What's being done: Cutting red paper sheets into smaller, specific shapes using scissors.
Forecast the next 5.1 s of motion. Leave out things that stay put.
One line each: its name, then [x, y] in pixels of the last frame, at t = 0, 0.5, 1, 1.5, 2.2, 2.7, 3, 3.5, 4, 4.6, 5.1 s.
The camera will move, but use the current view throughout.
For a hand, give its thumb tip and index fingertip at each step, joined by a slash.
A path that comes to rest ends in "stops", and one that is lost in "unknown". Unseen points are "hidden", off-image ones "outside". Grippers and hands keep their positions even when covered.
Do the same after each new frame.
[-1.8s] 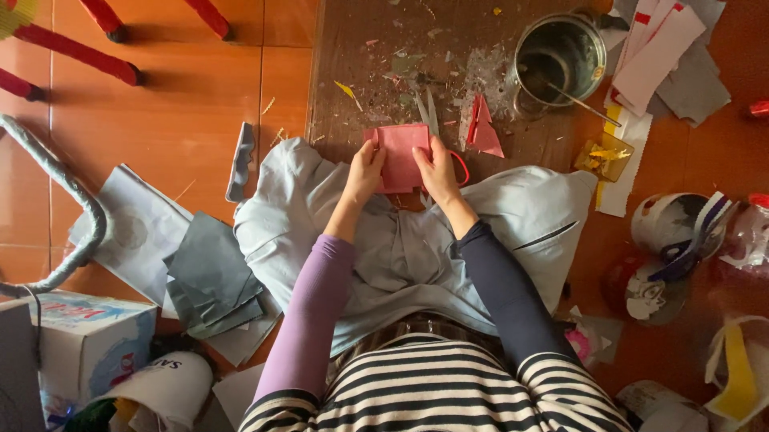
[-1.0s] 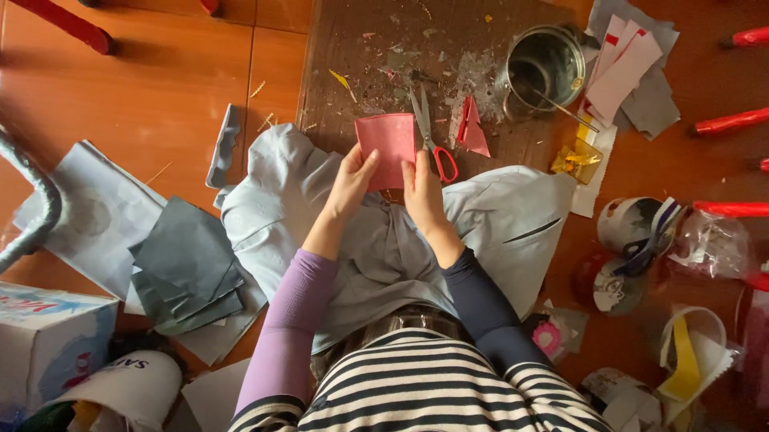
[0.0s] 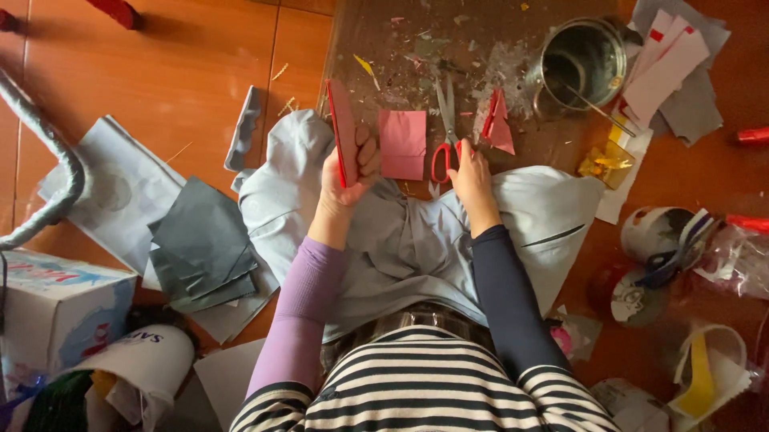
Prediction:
stack of folded red paper: [342, 132] [371, 121] [362, 104] [352, 99] [387, 118] [435, 169] [437, 168] [440, 170] [439, 170] [418, 130] [369, 109]
red-handled scissors: [451, 132] [454, 137] [424, 169] [388, 186] [445, 145] [475, 137] [480, 138] [483, 142] [477, 142] [481, 137] [399, 180]
left hand: [349, 135]/[358, 140] [361, 132]/[365, 130] [355, 124]/[360, 122] [350, 121]/[355, 121] [376, 134]/[383, 133] [417, 174]/[420, 174] [408, 157]/[413, 155] [408, 158]/[412, 151] [419, 162]/[411, 160] [401, 147]/[397, 148] [356, 128]/[359, 130]
right hand: [450, 170]/[465, 138] [451, 163]/[468, 134] [416, 185]/[413, 184] [379, 205]/[379, 189] [431, 163]/[433, 158] [438, 167]/[456, 141] [440, 165]/[458, 143] [443, 165]/[462, 142] [440, 165]/[467, 141] [454, 157]/[466, 146] [392, 202]/[391, 190]

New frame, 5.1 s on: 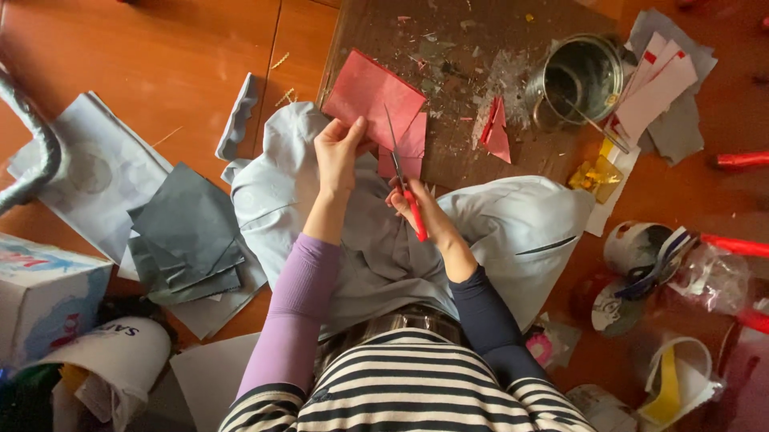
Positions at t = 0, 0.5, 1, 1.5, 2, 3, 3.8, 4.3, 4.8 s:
stack of folded red paper: [374, 100] [370, 101] [380, 103] [405, 130] [422, 167] [366, 122] [363, 118] [364, 118] [377, 129]
red-handled scissors: [400, 175] [396, 174] [431, 153] [470, 125] [459, 145] [408, 161] [406, 168] [405, 170] [412, 173]
left hand: [359, 119]/[362, 121] [358, 120]/[362, 122] [366, 123]/[369, 126] [385, 136]/[390, 129] [392, 167]/[407, 158] [373, 131]/[375, 127] [369, 127]/[371, 122] [371, 128]/[374, 123] [383, 139]/[385, 135]
right hand: [392, 197]/[390, 185] [386, 196]/[387, 185] [406, 168]/[408, 158] [438, 152]/[458, 134] [455, 178]/[464, 145] [398, 187]/[403, 170] [400, 193]/[399, 183] [396, 190]/[397, 189] [401, 182]/[402, 187]

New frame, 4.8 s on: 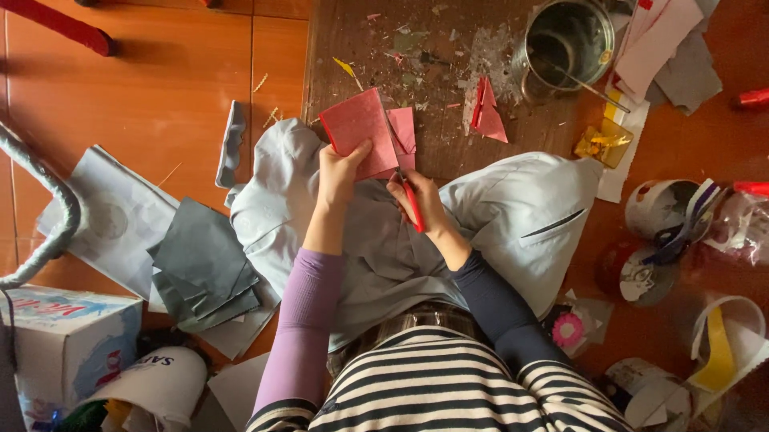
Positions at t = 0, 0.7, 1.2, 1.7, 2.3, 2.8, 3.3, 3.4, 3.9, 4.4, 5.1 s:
stack of folded red paper: [359, 134] [335, 127] [322, 121] [324, 127] [336, 130] [330, 134] [308, 134] [309, 137] [321, 145] [351, 142] [385, 188]
red-handled scissors: [400, 172] [426, 133] [451, 127] stops
thin red paper strip: hidden [393, 138] [393, 138] [404, 144] [435, 129] outside hidden hidden hidden hidden hidden
left hand: [367, 143]/[368, 138] [346, 135]/[347, 131] [329, 128]/[326, 121] [331, 131]/[330, 126] [343, 132]/[340, 123] [339, 138]/[334, 125] [304, 168]/[317, 135] [306, 169]/[320, 137] [322, 165]/[332, 150] [356, 152]/[355, 146] [378, 191]/[384, 185]
right hand: [389, 182]/[392, 187] [419, 149]/[423, 150] [402, 131]/[423, 133] [415, 118]/[425, 120] [449, 113]/[450, 117] outside outside outside outside [711, 148]/[702, 153] [390, 184]/[383, 171]

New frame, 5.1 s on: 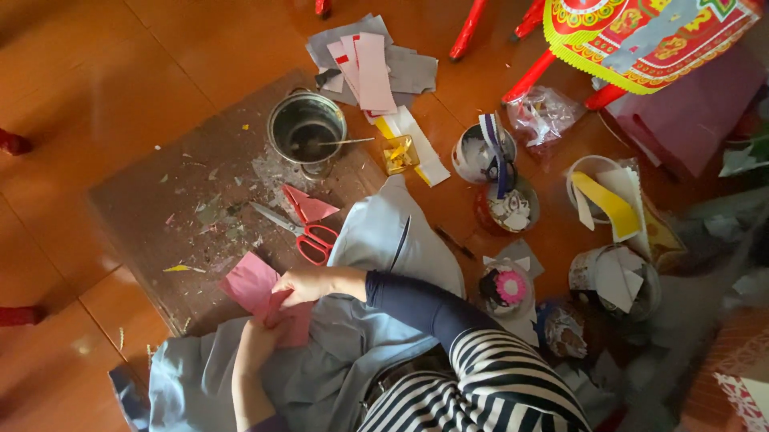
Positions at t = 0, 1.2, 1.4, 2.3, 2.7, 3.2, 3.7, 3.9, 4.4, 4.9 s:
stack of folded red paper: [286, 318] [244, 286] [238, 296] [190, 399] [184, 391] [178, 403] [158, 356] [166, 328] [168, 332] [185, 322]
red-handled scissors: [299, 232] [299, 232] [299, 232] [291, 225] [298, 227] [299, 225] [300, 226] [302, 228] [303, 235] [270, 307]
left hand: [286, 324]/[287, 314] [245, 302]/[247, 299] [250, 299]/[251, 293] [194, 386]/[213, 387] [187, 388]/[208, 380] [180, 394]/[202, 391] [177, 351]/[180, 339] [184, 327]/[183, 317] [182, 330]/[182, 322] [200, 320]/[203, 318]
right hand: [283, 314]/[270, 310] [268, 279]/[271, 282] [264, 285]/[268, 287] [307, 259]/[290, 232] [307, 252]/[294, 226] [304, 250]/[293, 221] [305, 247]/[296, 221] [298, 257]/[294, 240] [296, 254]/[295, 238] [273, 338]/[269, 324]

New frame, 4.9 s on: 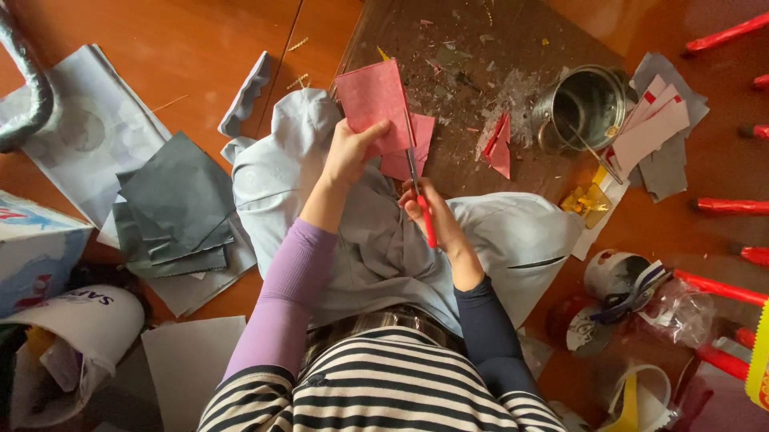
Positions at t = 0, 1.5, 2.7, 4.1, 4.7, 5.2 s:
stack of folded red paper: [375, 108] [386, 115] [407, 133] [408, 155] [407, 178] [405, 180]
red-handled scissors: [416, 178] [420, 180] [463, 166] [457, 180] [455, 207] [453, 203]
left hand: [383, 122]/[384, 122] [393, 129]/[395, 129] [413, 147]/[416, 145] [409, 139]/[408, 140] [416, 168]/[402, 170] [417, 167]/[409, 172]
right hand: [409, 203]/[405, 187] [405, 197]/[405, 196] [444, 172]/[440, 175] [443, 193]/[446, 190] [463, 212]/[449, 215] [448, 227]/[451, 212]

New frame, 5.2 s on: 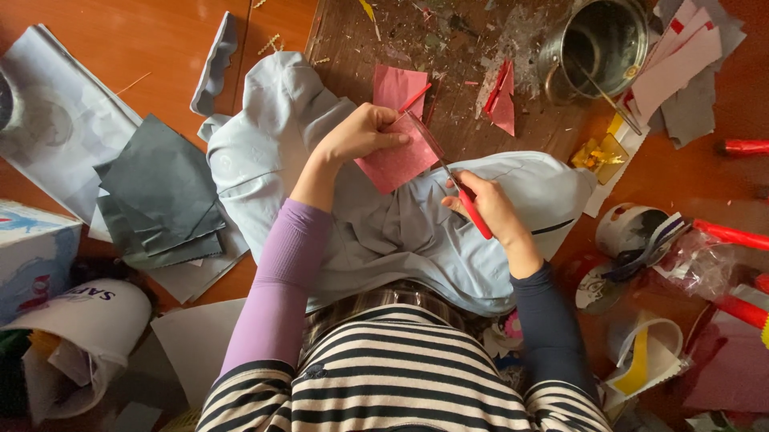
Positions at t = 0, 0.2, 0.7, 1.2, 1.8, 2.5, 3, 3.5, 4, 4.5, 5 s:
stack of folded red paper: [396, 154] [398, 152] [391, 114] [403, 103] [387, 89] [385, 88] [387, 88] [385, 90] [397, 105] [398, 113] [390, 119]
red-handled scissors: [449, 175] [451, 175] [446, 137] [443, 115] [413, 166] [411, 162] [410, 164] [403, 162] [404, 155] [405, 141] [406, 141]
left hand: [409, 139]/[400, 144] [410, 137]/[398, 142] [384, 90]/[389, 86] [396, 105]/[398, 99] [380, 96]/[383, 92] [378, 97]/[381, 90] [378, 97]/[382, 90] [371, 86]/[357, 44] [387, 103]/[376, 60] [391, 113]/[389, 74] [391, 116]/[389, 81]
right hand: [447, 200]/[449, 184] [444, 198]/[452, 184] [432, 154]/[433, 150] [415, 134]/[428, 121] [404, 188]/[400, 171] [397, 187]/[403, 171] [394, 183]/[402, 176] [390, 182]/[398, 180] [393, 170]/[394, 173] [398, 155]/[398, 163] [395, 152]/[398, 165]

